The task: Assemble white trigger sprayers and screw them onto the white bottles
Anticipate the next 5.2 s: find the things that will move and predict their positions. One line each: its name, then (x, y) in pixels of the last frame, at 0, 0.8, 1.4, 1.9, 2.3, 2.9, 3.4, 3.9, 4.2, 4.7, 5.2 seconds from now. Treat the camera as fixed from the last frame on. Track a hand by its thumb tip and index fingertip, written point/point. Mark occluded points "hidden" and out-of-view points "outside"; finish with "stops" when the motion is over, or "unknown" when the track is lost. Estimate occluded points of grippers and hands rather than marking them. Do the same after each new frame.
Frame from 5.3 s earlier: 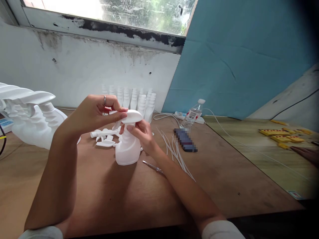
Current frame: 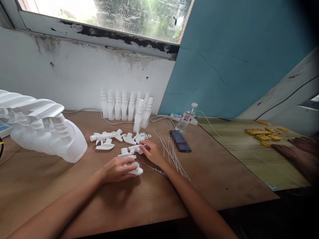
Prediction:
white trigger sprayer head: (134, 169) (133, 165) (133, 160) stops
thin white dip tube: hidden hidden hidden hidden hidden hidden hidden (167, 151) (164, 135) (152, 139) (158, 138)
small white ring gasket: hidden (146, 144) (141, 146) (135, 157) (134, 158) stops
left hand: (133, 174)/(136, 167) (134, 169)/(137, 160) (131, 164)/(135, 156) (132, 164)/(134, 159) (132, 164)/(136, 160) (131, 164)/(136, 161) (129, 165)/(134, 158) (131, 165)/(135, 158) (132, 165)/(135, 156) stops
right hand: (141, 146)/(140, 144) (151, 142)/(142, 138) (143, 146)/(142, 148) (142, 160)/(135, 158) (138, 162)/(133, 161) (139, 161)/(134, 162) (155, 142)/(152, 142) (163, 147)/(165, 150) (163, 133)/(163, 136) (151, 146)/(153, 147) (147, 147)/(145, 149)

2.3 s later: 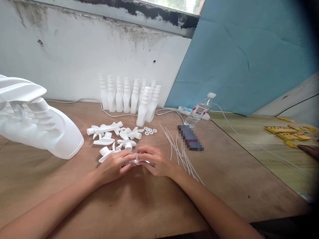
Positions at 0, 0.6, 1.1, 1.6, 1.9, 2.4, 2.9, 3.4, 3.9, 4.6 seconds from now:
thin white dip tube: hidden hidden hidden (175, 149) (174, 130) (159, 134) (169, 134) (167, 134) (156, 128) (129, 121)
left hand: (133, 164)/(139, 159) (132, 164)/(139, 160) (130, 164)/(136, 156) (132, 165)/(137, 157) (134, 165)/(138, 154) (134, 164)/(139, 153) (133, 165)/(140, 153) (134, 166)/(141, 153) (134, 165)/(141, 152) (136, 162)/(136, 162)
right hand: (141, 162)/(135, 160) (142, 160)/(136, 161) (162, 138)/(158, 138) (170, 144)/(172, 147) (173, 127)/(172, 132) (158, 143)/(160, 145) (154, 145)/(151, 147) (149, 150)/(144, 153) (142, 153)/(141, 156) (140, 161)/(137, 147)

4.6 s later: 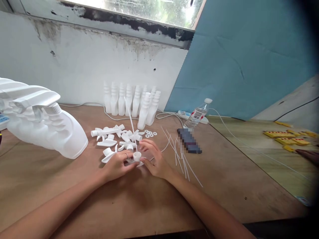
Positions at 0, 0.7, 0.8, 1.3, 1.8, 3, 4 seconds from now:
white trigger sprayer head: (136, 159) (273, 86) outside outside (241, 62) (135, 113) (131, 121)
white plastic bottle: (144, 112) (145, 109) (145, 110) (129, 96) (139, 111) (129, 150) (128, 156)
thin white dip tube: (132, 124) (201, 89) (224, 77) (204, 82) (182, 95) hidden hidden
left hand: (137, 163)/(137, 162) (149, 119)/(140, 111) (148, 121)/(141, 114) (122, 107)/(123, 95) (125, 120)/(132, 108) (134, 107)/(129, 111) (129, 117)/(118, 122)

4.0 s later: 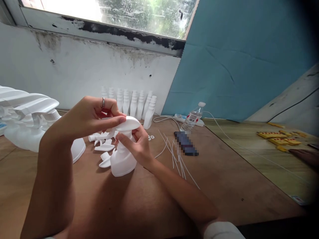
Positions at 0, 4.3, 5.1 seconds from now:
white trigger sprayer head: (127, 125) hidden (43, 102)
white plastic bottle: (123, 158) (68, 138) (68, 138)
left hand: (124, 121)/(114, 126) (76, 102)/(77, 94) (132, 143)/(130, 142)
right hand: (120, 137)/(123, 126) (121, 135)/(117, 133) (148, 148)/(144, 148)

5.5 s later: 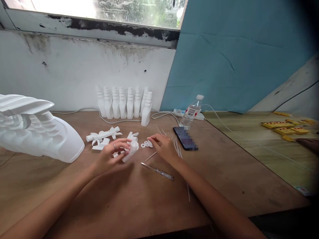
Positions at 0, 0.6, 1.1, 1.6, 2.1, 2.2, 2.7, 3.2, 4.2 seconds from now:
white trigger sprayer head: (130, 151) (128, 165) (129, 165) (128, 166) (129, 166) stops
small white ring gasket: (149, 139) (131, 160) stops
thin white dip tube: hidden hidden hidden (157, 144) (157, 144) (157, 144) (157, 144) (157, 153) (163, 139)
left hand: (126, 152)/(128, 151) (121, 171)/(123, 170) (127, 171)/(131, 161) (127, 171)/(133, 162) (127, 170)/(135, 163) (126, 170)/(134, 164) (126, 170)/(133, 164) (126, 170)/(131, 159) (126, 170)/(131, 159)
right hand: (149, 139)/(149, 141) (140, 165)/(131, 162) (141, 161)/(132, 160) (137, 168)/(131, 164) (135, 168)/(130, 164) (135, 168)/(130, 165) (139, 162)/(134, 159) (158, 146)/(164, 146) (163, 141)/(163, 143)

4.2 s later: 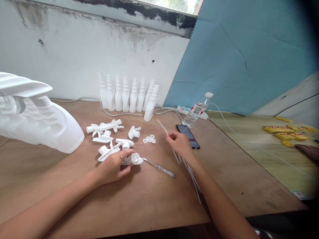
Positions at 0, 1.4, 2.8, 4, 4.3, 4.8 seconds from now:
white trigger sprayer head: (134, 159) (135, 160) (178, 136) outside (262, 61) (154, 101)
thin white dip tube: (168, 136) (166, 134) (183, 106) (202, 73) (181, 91) hidden
white plastic bottle: (151, 104) (151, 104) (152, 104) (123, 91) (130, 103) (133, 142)
left hand: (129, 165)/(135, 154) (131, 165)/(139, 153) (156, 110)/(147, 102) (104, 102)/(109, 87) (108, 113)/(116, 100) (117, 148)/(126, 136)
right hand: (168, 138)/(168, 140) (140, 154)/(139, 157) (175, 137)/(182, 129) (314, 72)/(299, 70) (220, 79)/(215, 77) (149, 114)/(148, 111)

